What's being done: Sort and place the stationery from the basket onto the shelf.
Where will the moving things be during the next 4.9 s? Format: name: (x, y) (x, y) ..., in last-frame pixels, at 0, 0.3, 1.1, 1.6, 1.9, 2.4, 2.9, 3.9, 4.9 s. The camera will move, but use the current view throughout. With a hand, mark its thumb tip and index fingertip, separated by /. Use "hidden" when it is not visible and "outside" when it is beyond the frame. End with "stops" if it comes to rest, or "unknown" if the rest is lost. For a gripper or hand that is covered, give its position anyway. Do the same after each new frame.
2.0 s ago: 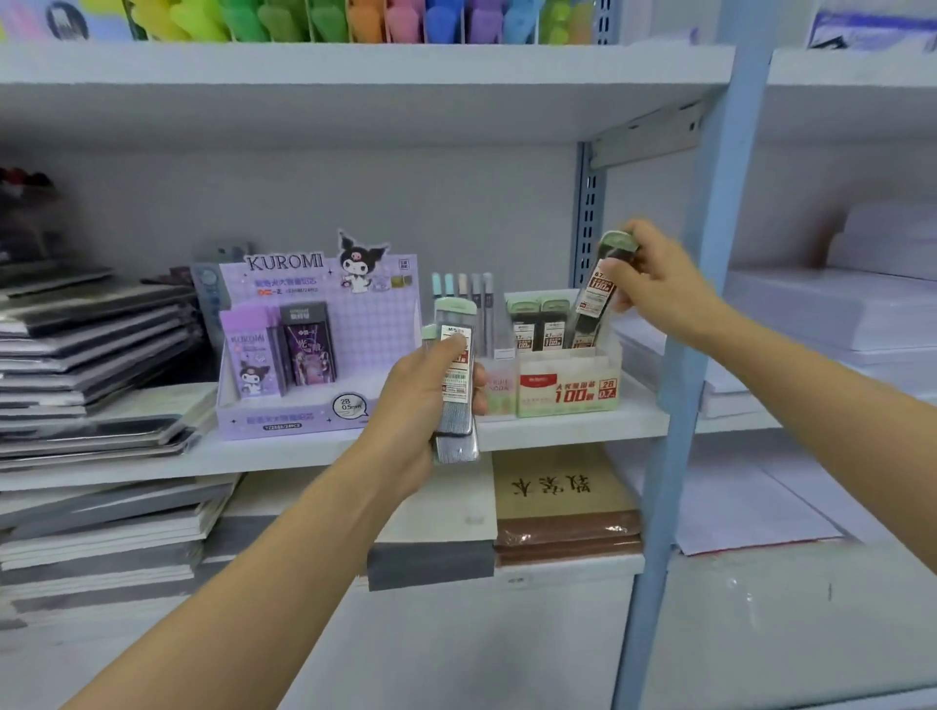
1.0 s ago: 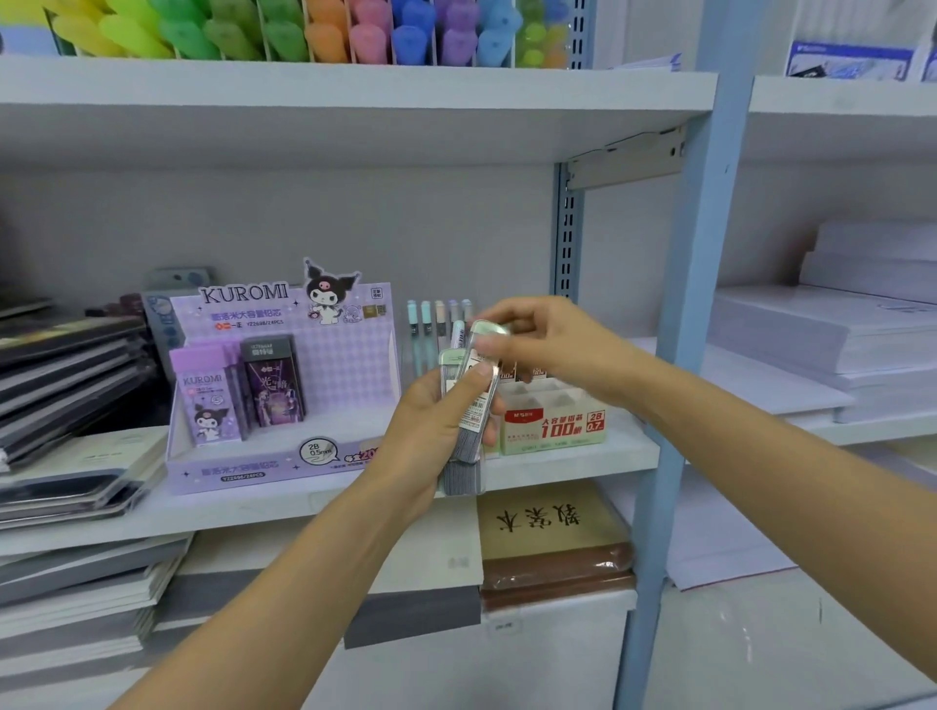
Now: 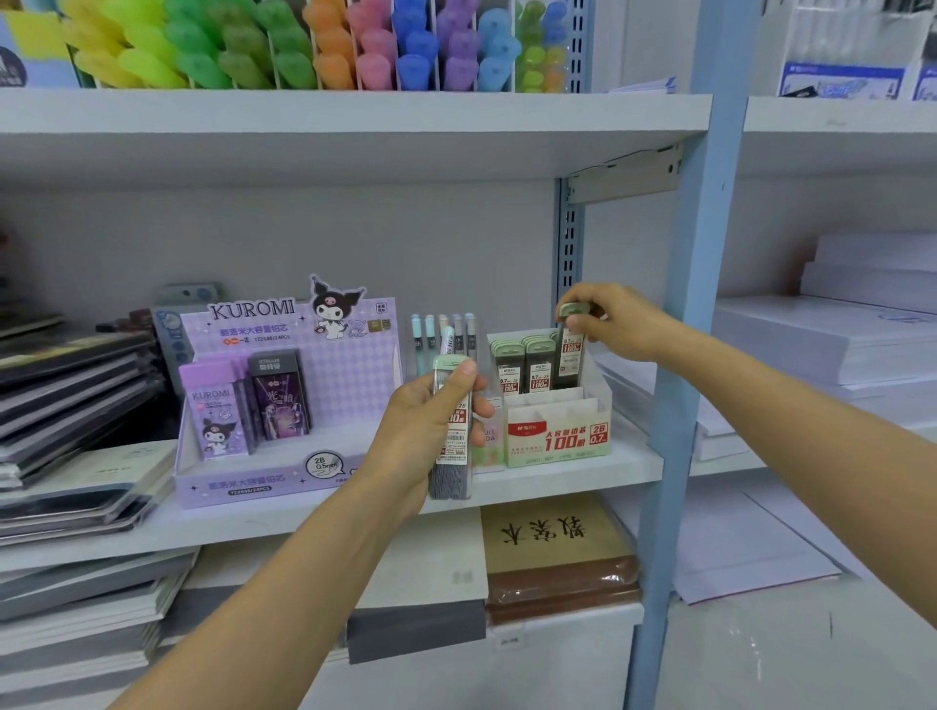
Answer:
green-capped pencil lead case: (570, 347) (563, 365) hidden hidden hidden hidden hidden hidden hidden
green-capped pencil lead case: (452, 427) (457, 431) (488, 386) (576, 336) (571, 350) (565, 365) (546, 385) stops
mint pastel pen: (447, 344) (453, 347) (453, 384) (437, 396) (435, 397) (447, 404) (444, 386) (417, 400) (434, 350)
left hand: (474, 361)/(486, 383) (488, 372)/(494, 388) (508, 382)/(502, 387) (442, 375)/(473, 383) (444, 381)/(463, 390) (458, 387)/(477, 396) (455, 391)/(470, 392) (424, 369)/(397, 366) (404, 460)/(411, 390)
right hand: (565, 318)/(556, 318) (565, 342)/(559, 332) (497, 347)/(489, 350) (577, 304)/(577, 304) (568, 326)/(561, 321) (562, 339)/(559, 327) (461, 326)/(446, 321) (401, 336)/(396, 333) (441, 308)/(430, 310)

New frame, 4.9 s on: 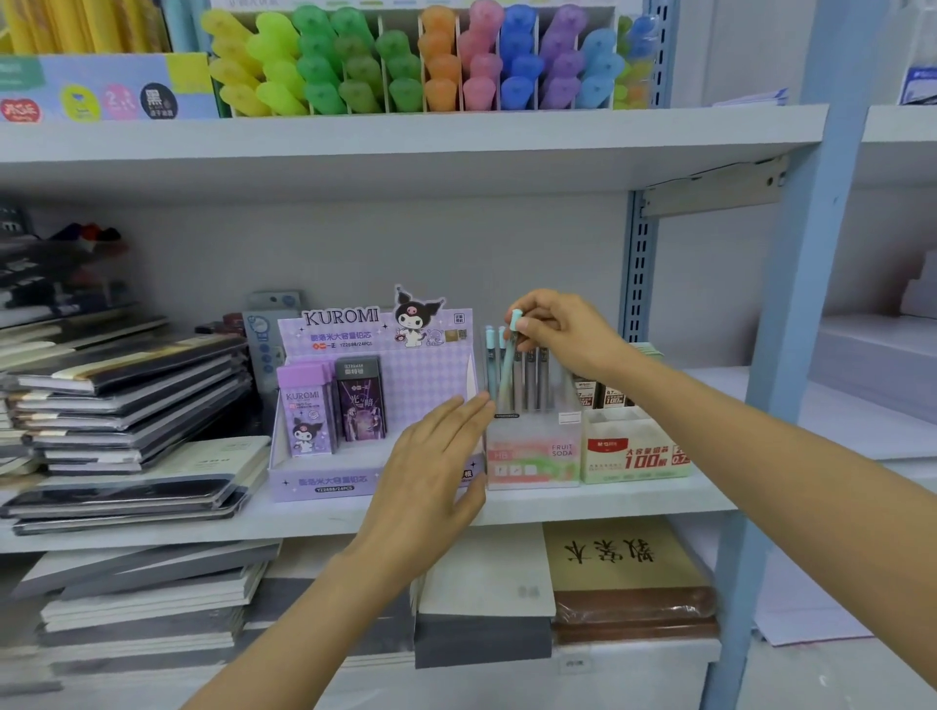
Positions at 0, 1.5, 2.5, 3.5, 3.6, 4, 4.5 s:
left hand: (483, 470)/(493, 401) (437, 689)/(454, 665) outside outside outside outside outside
right hand: (519, 320)/(508, 322) (431, 603)/(425, 610) outside outside outside outside outside

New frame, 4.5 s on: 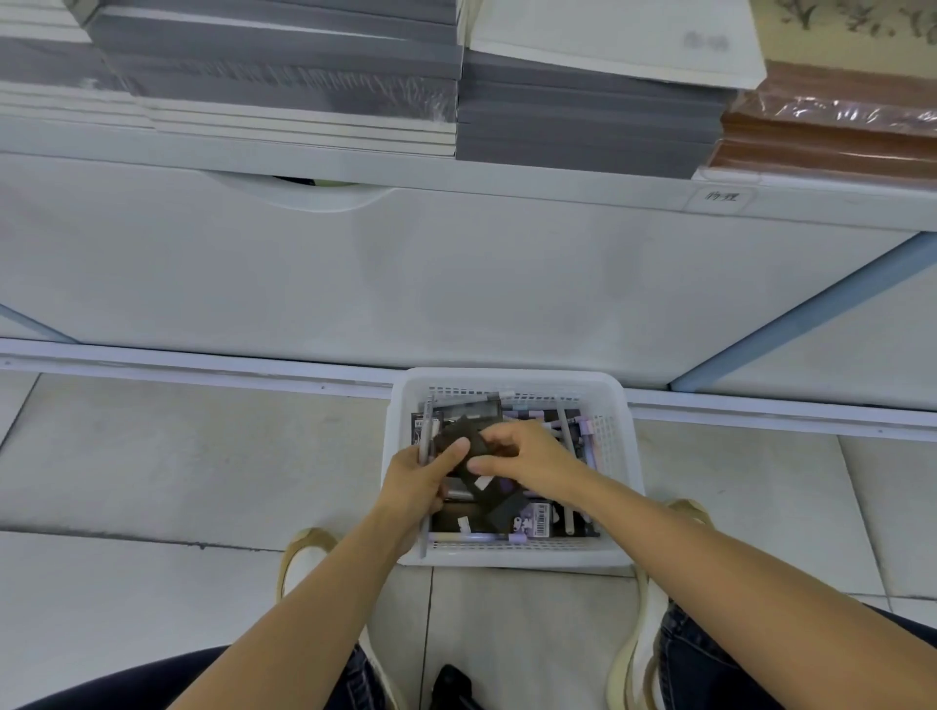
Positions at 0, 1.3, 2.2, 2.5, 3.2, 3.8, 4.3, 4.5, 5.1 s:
grey pen: (425, 468) (351, 288) hidden hidden hidden hidden hidden hidden hidden
black holographic lead box: (480, 476) (411, 364) hidden hidden hidden hidden hidden hidden hidden
left hand: (464, 439)/(463, 455) (461, 313)/(438, 302) unknown
right hand: (468, 461)/(462, 450) (456, 359)/(454, 286) unknown

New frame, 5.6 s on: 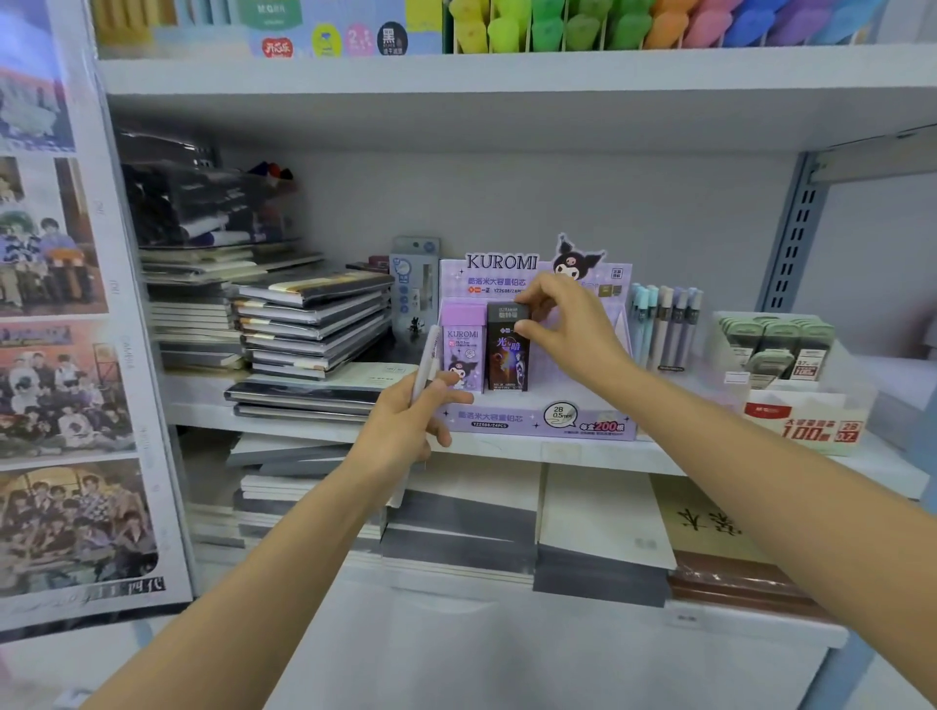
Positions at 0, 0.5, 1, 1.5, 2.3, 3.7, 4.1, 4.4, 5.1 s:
grey pen: (425, 373) (481, 383) (662, 304) (681, 297) (659, 326) hidden hidden hidden hidden
grey pen: (433, 381) (483, 444) (586, 342) (608, 337) (594, 350) (684, 328) (724, 288) (698, 323) (668, 333)
left hand: (442, 375)/(457, 374) (508, 369)/(537, 382) (627, 357)/(640, 372) (602, 345)/(626, 358) (591, 354)/(611, 364) (679, 315)/(682, 319) (661, 389)/(672, 339) (647, 402)/(671, 350) (645, 407)/(672, 348)
right hand: (517, 326)/(520, 308) (500, 342)/(489, 341) (702, 260)/(701, 257) (705, 255)/(717, 249) (663, 283)/(671, 282) (706, 295)/(676, 279) (762, 236)/(756, 229) (696, 293)/(690, 291) (689, 285)/(680, 270)

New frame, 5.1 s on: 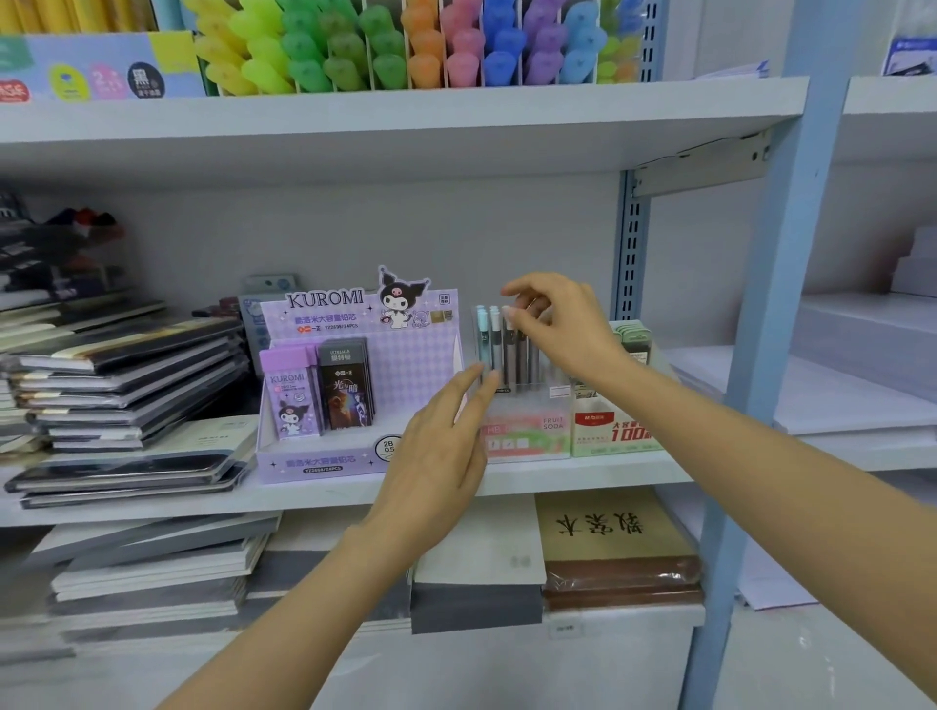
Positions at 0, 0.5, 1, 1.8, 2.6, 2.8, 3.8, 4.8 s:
black holographic lead box: hidden outside outside outside outside outside outside (396, 700)
grey pen: hidden hidden hidden hidden hidden hidden outside (468, 620)
purple pastel pen: hidden hidden hidden outside outside outside outside (453, 637)
pale pink pen: hidden hidden hidden hidden outside outside outside (441, 628)
left hand: (477, 433)/(495, 371) outside outside outside outside outside outside (457, 656)/(457, 653)
right hand: (511, 306)/(504, 292) (424, 673)/(435, 698) outside outside outside outside outside (472, 567)/(468, 537)

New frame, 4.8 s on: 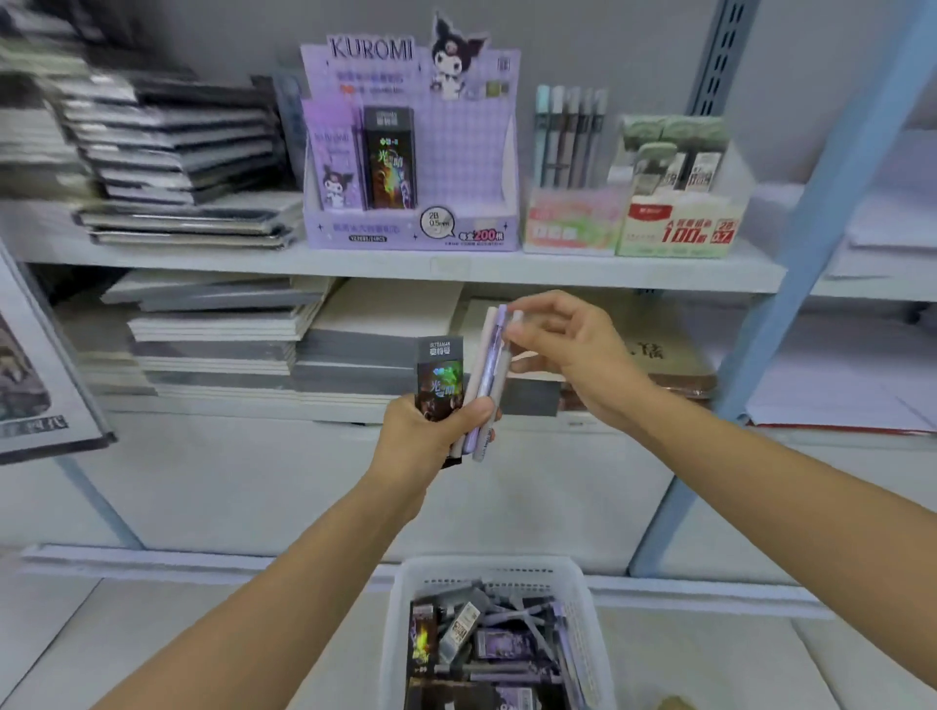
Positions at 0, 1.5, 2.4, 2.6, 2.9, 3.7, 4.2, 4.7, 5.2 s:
black holographic lead box: (441, 392) (479, 123) (511, 108) (499, 101) (491, 114) (492, 122) (502, 115) (474, 83) (482, 90)
grey pen: (498, 384) (599, 90) (611, 58) (615, 49) stops
purple pastel pen: (488, 378) (544, 8) outside outside (653, 15) (615, 58) outside stops
pale pink pen: (474, 381) (518, 103) (555, 86) (538, 83) (537, 93) (536, 108) (565, 99) (559, 115) (573, 74)
left hand: (488, 401)/(486, 403) (529, 129)/(534, 132) (568, 103)/(567, 116) (556, 91)/(556, 101) (541, 108)/(539, 120) (540, 118)/(537, 136) (558, 124)/(549, 125) (545, 62)/(532, 70) (534, 63)/(525, 78)
right hand: (508, 331)/(506, 310) (608, 72)/(604, 64) (581, 30)/(571, 38) outside (650, 48)/(647, 45) (602, 90)/(607, 96) (605, 30)/(594, 36) (592, 146)/(576, 144) outside

